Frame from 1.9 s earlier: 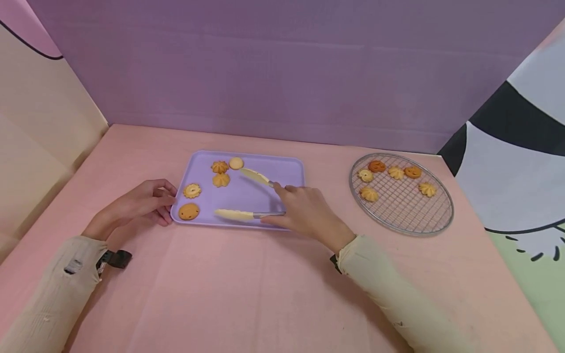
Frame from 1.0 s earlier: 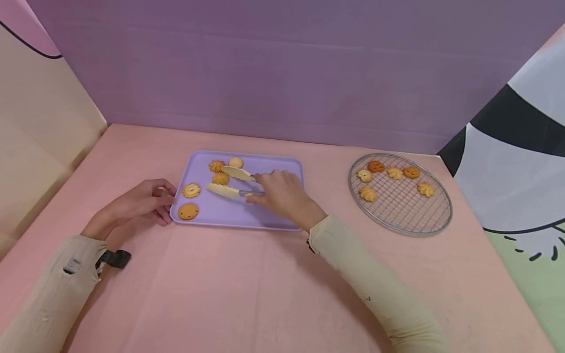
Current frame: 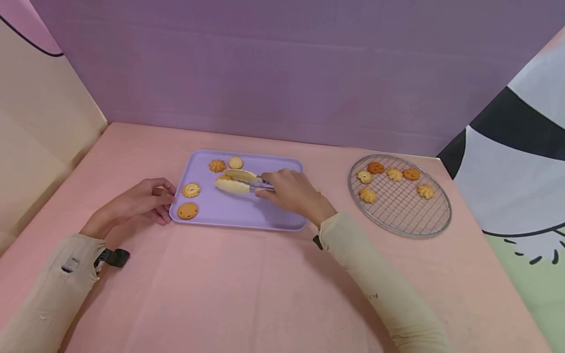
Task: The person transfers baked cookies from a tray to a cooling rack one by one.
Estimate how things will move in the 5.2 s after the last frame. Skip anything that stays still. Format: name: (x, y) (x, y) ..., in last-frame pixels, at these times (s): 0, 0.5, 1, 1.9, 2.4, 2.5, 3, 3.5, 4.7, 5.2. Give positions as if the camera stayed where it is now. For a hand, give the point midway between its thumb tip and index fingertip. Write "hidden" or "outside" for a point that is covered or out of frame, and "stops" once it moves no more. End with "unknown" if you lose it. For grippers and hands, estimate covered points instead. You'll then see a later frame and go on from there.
metal tongs with cream tips: (258, 185) (261, 190) (271, 198) (313, 211) (339, 218) (345, 219) (372, 214) (396, 210) (422, 212) (423, 215)
golden star-shaped cookie: (226, 178) (224, 185) (232, 192) (269, 198) (294, 200) (299, 199) (330, 190) (357, 180) (393, 187) (395, 191)
right hand: (270, 186) (274, 191) (285, 199) (324, 213) (348, 218) (353, 219) (380, 216) (405, 212) (429, 214) (429, 216)

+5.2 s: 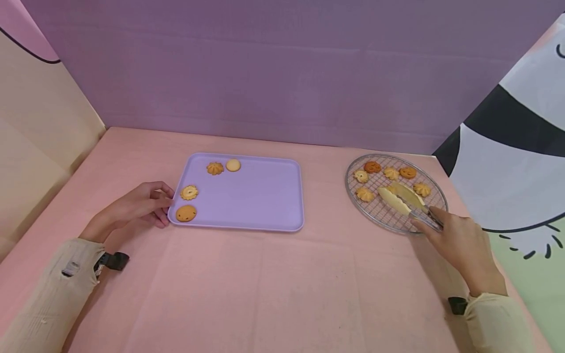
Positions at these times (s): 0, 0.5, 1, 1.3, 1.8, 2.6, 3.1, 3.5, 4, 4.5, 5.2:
metal tongs with cream tips: (419, 213) (420, 214) (416, 211) (402, 206) (376, 210) (333, 206) (296, 207) (269, 205) (246, 200) (236, 199) (225, 203)
right hand: (425, 214) (426, 214) (423, 211) (411, 210) (385, 210) (343, 209) (309, 209) (283, 207) (263, 202) (249, 202) (238, 206)

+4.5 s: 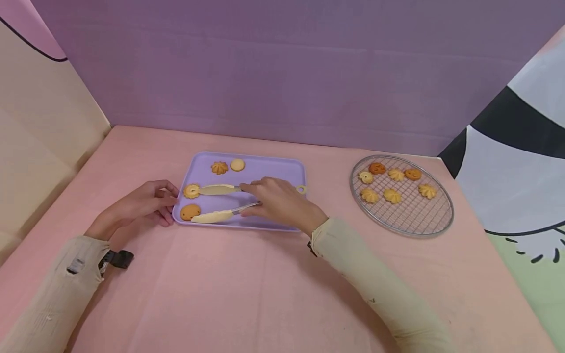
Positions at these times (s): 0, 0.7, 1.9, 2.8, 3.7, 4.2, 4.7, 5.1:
metal tongs with cream tips: (240, 199) (229, 203) (250, 201) (285, 205) (331, 210) (366, 216) (403, 209) (425, 215)
round chocolate chip cookie: (190, 211) (190, 210) (215, 200) (246, 199) (291, 197) (326, 197) (363, 184) (388, 190)
right hand: (254, 202) (243, 206) (264, 204) (298, 208) (345, 213) (381, 220) (411, 214) (433, 221)

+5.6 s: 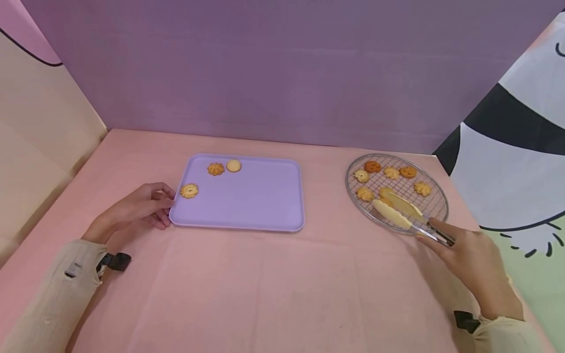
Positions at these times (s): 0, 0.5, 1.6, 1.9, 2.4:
metal tongs with cream tips: (419, 224) (418, 225) (414, 219) (405, 217) (379, 206)
right hand: (429, 228) (427, 229) (423, 224) (415, 222) (390, 211)

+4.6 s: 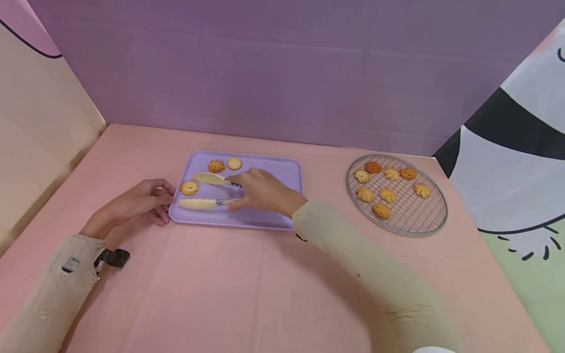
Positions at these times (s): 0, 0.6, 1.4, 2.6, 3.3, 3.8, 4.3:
metal tongs with cream tips: (226, 192) (227, 188) (226, 183) (253, 191) (287, 201) (329, 208) (380, 207)
pale swirl ring cookie: (189, 187) (190, 184) (190, 178) (207, 181) (238, 186) (282, 188) (338, 181)
right hand: (241, 196) (240, 189) (239, 187) (267, 194) (301, 207) (340, 212) (390, 212)

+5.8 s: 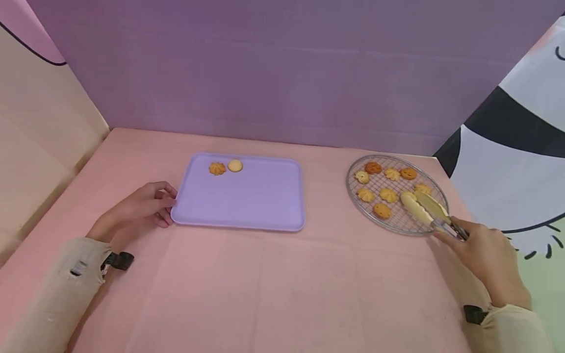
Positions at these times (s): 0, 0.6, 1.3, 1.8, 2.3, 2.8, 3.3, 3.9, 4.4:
metal tongs with cream tips: (441, 223) (441, 224) (444, 219) (430, 213) (389, 211) (346, 205) (311, 203) (284, 192) (265, 181)
right hand: (446, 225) (446, 227) (450, 223) (438, 218) (400, 218) (355, 209) (323, 204) (297, 194) (282, 188)

